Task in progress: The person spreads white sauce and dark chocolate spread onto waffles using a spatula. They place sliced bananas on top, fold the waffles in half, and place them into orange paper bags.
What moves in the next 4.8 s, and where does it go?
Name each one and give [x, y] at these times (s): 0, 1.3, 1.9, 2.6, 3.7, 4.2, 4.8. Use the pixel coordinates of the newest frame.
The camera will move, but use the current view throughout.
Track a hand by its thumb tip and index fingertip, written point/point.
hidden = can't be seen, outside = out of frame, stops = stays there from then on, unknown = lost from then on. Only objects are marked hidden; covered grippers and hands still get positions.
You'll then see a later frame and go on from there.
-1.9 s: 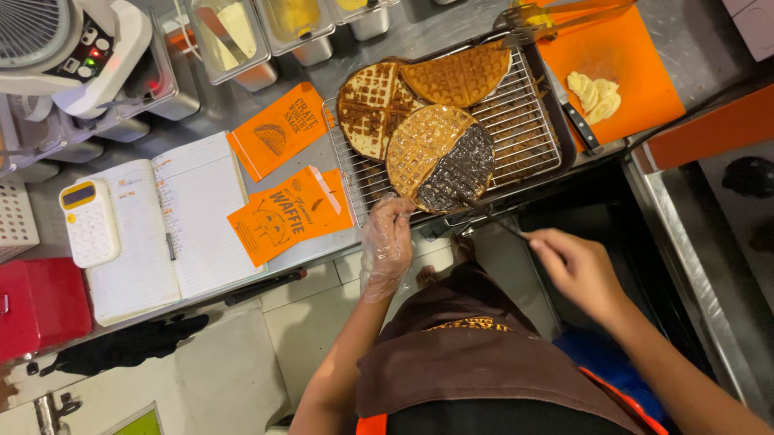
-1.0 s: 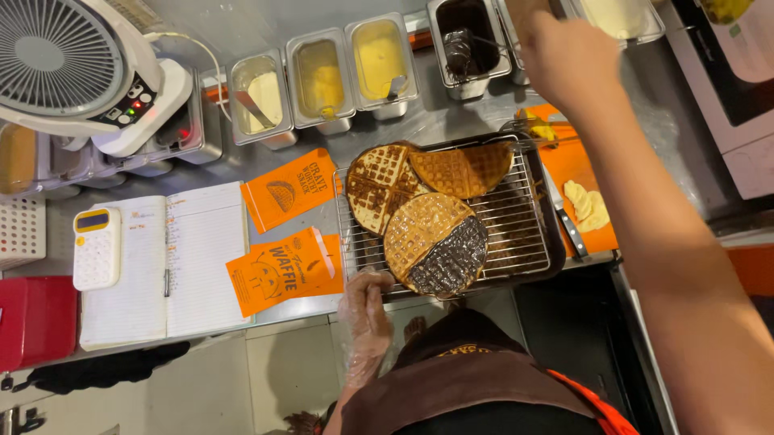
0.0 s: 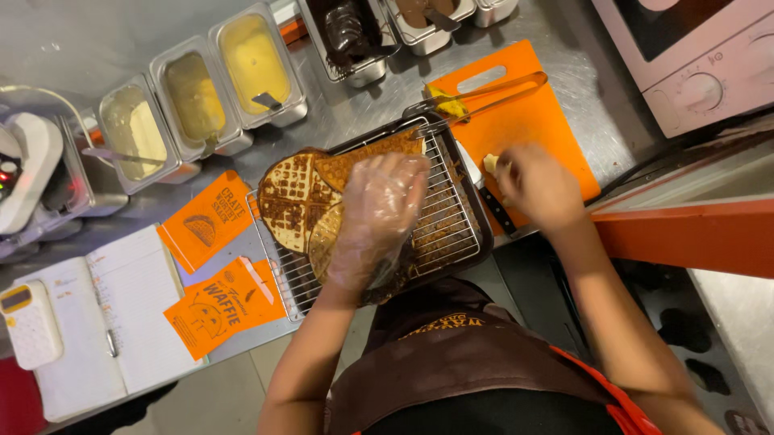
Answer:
black-handled knife: [484, 193] [529, 245] [544, 247] [553, 237] [550, 244] [554, 231] [552, 231]
bunch of banana slices: [520, 172] [520, 172] [520, 172] [520, 172] [520, 172] [529, 159] [528, 138]
left hand: [415, 179]/[420, 166] [527, 168]/[527, 165] [404, 194]/[406, 196] [539, 166]/[545, 155] [423, 216]/[428, 217] [530, 166]/[522, 149] [535, 146]/[531, 129]
right hand: [503, 170]/[508, 162] [547, 280]/[534, 268] [560, 285]/[549, 273] [562, 273]/[556, 259] [561, 282]/[553, 267] [562, 268]/[556, 254] [564, 273]/[561, 257]

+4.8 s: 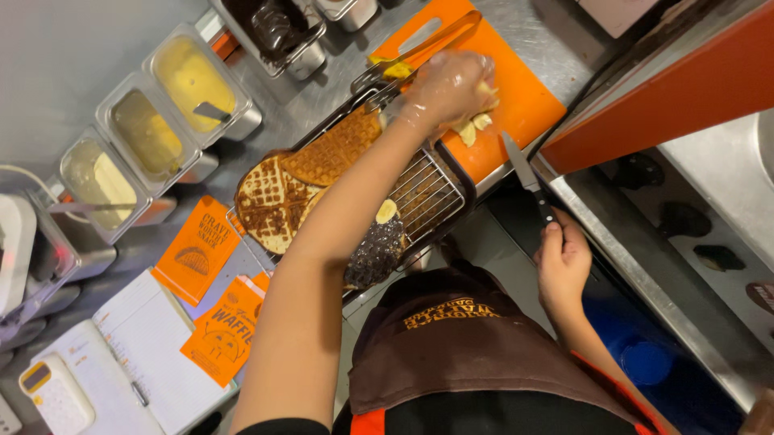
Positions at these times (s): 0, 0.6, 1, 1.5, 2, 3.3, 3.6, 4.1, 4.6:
black-handled knife: [531, 184] [477, 239] [428, 257] [418, 257] [409, 255] [401, 258] [394, 261] stops
bunch of banana slices: [485, 94] [373, 231] [360, 225] stops
left hand: [490, 101]/[482, 85] [374, 232]/[377, 224] [348, 228]/[349, 216] [333, 248]/[344, 235] [315, 241]/[324, 223] [329, 233]/[326, 224] [297, 239]/[294, 236] [319, 254]/[311, 242] [319, 242]/[319, 252]
right hand: [552, 224]/[546, 208] [513, 269]/[504, 252] [465, 277]/[458, 257] [453, 279]/[445, 258] [444, 278]/[436, 257] [440, 278]/[430, 259] [432, 278]/[421, 257] stops

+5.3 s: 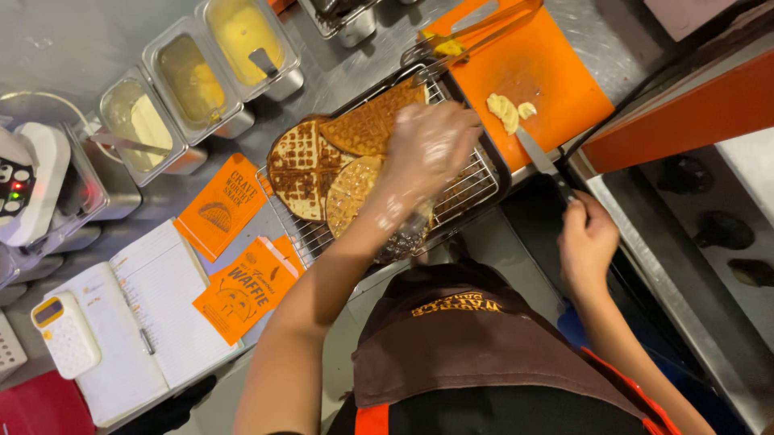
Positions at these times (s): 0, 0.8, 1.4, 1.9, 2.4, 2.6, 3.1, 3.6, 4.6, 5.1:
black-handled knife: [547, 167] [552, 172] [480, 235] [468, 239] [457, 247] [458, 248] [454, 249] [467, 241] [584, 150] [510, 201]
bunch of banana slices: [502, 112] [483, 100] [403, 207] [403, 216] [389, 218] [390, 220] [401, 229] stops
left hand: [472, 134]/[472, 123] [478, 91]/[493, 81] [401, 226]/[397, 217] [386, 216]/[386, 216] [394, 257]/[395, 242] [393, 258]/[391, 247] [363, 235]/[362, 240] [367, 242]/[365, 239] [532, 75]/[538, 78] [415, 204]/[412, 194]
right hand: [575, 202]/[563, 194] [584, 214]/[571, 201] [527, 256]/[515, 239] [510, 257]/[500, 239] [501, 267]/[490, 248] [502, 267]/[491, 248] [499, 266]/[490, 248] [514, 256]/[506, 238] [611, 190]/[604, 178] [549, 231]/[537, 218]

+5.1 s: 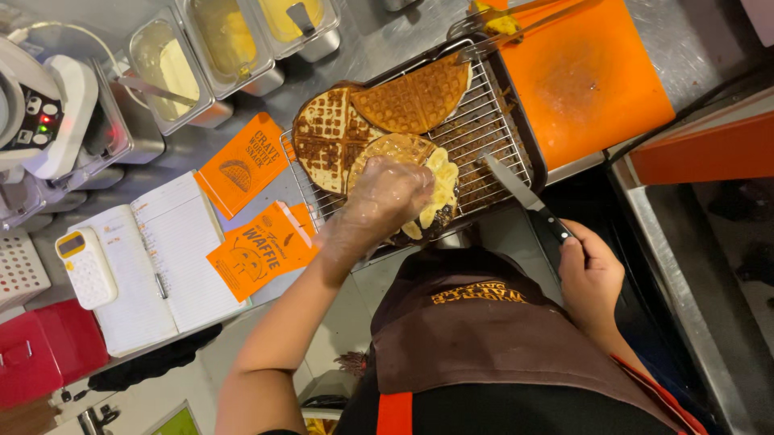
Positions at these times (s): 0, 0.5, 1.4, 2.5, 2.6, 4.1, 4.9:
black-handled knife: [532, 203] [489, 213] [515, 197] [527, 138] stops
waffle with chocolate spread: [403, 186] [402, 195] [429, 195] [416, 215] [418, 207] stops
left hand: [430, 194]/[429, 183] [368, 173]/[348, 164] [436, 255]/[431, 214] [467, 268]/[471, 195] [476, 278]/[475, 199] [371, 311]/[382, 290] [454, 266]/[455, 247]
right hand: [568, 240]/[558, 225] [527, 238]/[524, 218] [550, 227]/[545, 212] [590, 169]/[603, 139] [580, 182]/[590, 150] [475, 292]/[479, 283] [466, 266]/[464, 246]

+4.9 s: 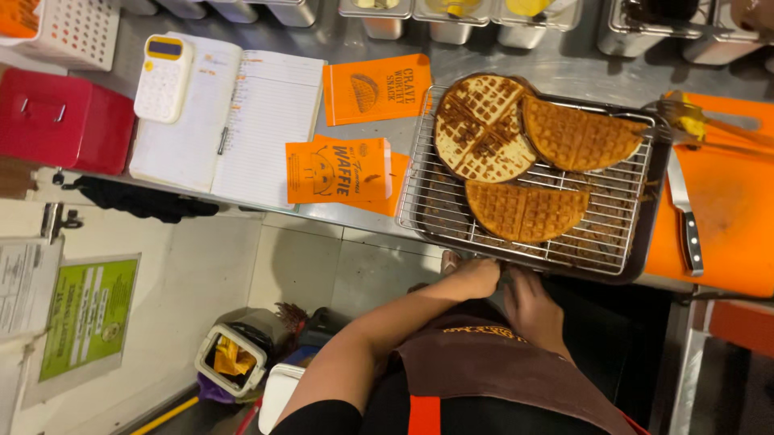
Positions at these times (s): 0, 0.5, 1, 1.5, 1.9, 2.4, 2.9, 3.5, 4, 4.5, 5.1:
waffle with chocolate spread: [526, 210] [526, 210] [526, 210] [526, 210] [526, 210] [526, 210] [526, 210] [513, 207] [509, 220] [524, 208] [556, 195]
metal slotted tongs: [720, 130] [720, 130] [741, 151] [647, 205] [560, 221] [526, 275] [554, 277] [563, 241] [559, 265] [554, 255] [561, 261]
orange WAFFLE paper bag: [337, 172] [337, 172] [344, 165] [383, 137] [358, 173] [402, 252] [388, 161] [389, 138] [385, 138] [432, 153] [476, 188]
left hand: [489, 281]/[497, 264] [377, 215]/[387, 192] [344, 148]/[346, 131] [362, 111]/[370, 93] [367, 130]/[397, 107] [438, 237]/[464, 145] [356, 152]/[321, 79] [345, 117]/[341, 76] [335, 117]/[336, 68] [384, 135]/[399, 74] [439, 188]/[447, 144]
right hand: [506, 288]/[514, 268] [552, 287]/[536, 277] [751, 183]/[773, 157] [675, 255]/[673, 220] [591, 267]/[592, 243] [513, 287]/[506, 268] [583, 315]/[570, 296] [594, 267]/[583, 273] [591, 291]/[575, 284] [582, 286]/[564, 279] [565, 276]/[563, 255]

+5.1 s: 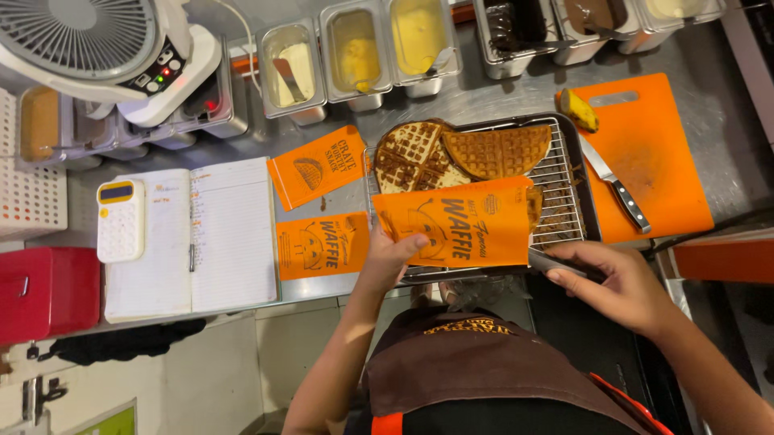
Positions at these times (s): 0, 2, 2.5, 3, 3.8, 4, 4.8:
folded golden waffle: [497, 151] [500, 148] [533, 125] [557, 138] [444, 179] [397, 212] [466, 176]
metal slotted tongs: [547, 263] [545, 193] [564, 183] [582, 205] [491, 230] [451, 246] [468, 249]
orange WAFFLE paper bag: [323, 245] [323, 245] [323, 245] [323, 245] [318, 246] [301, 242] [380, 195]
right hand: [556, 276]/[547, 258] [567, 214]/[560, 216] [582, 214]/[575, 210] [596, 238]/[594, 229] [512, 253]/[508, 242] [480, 268]/[479, 257] [480, 269]/[478, 261]

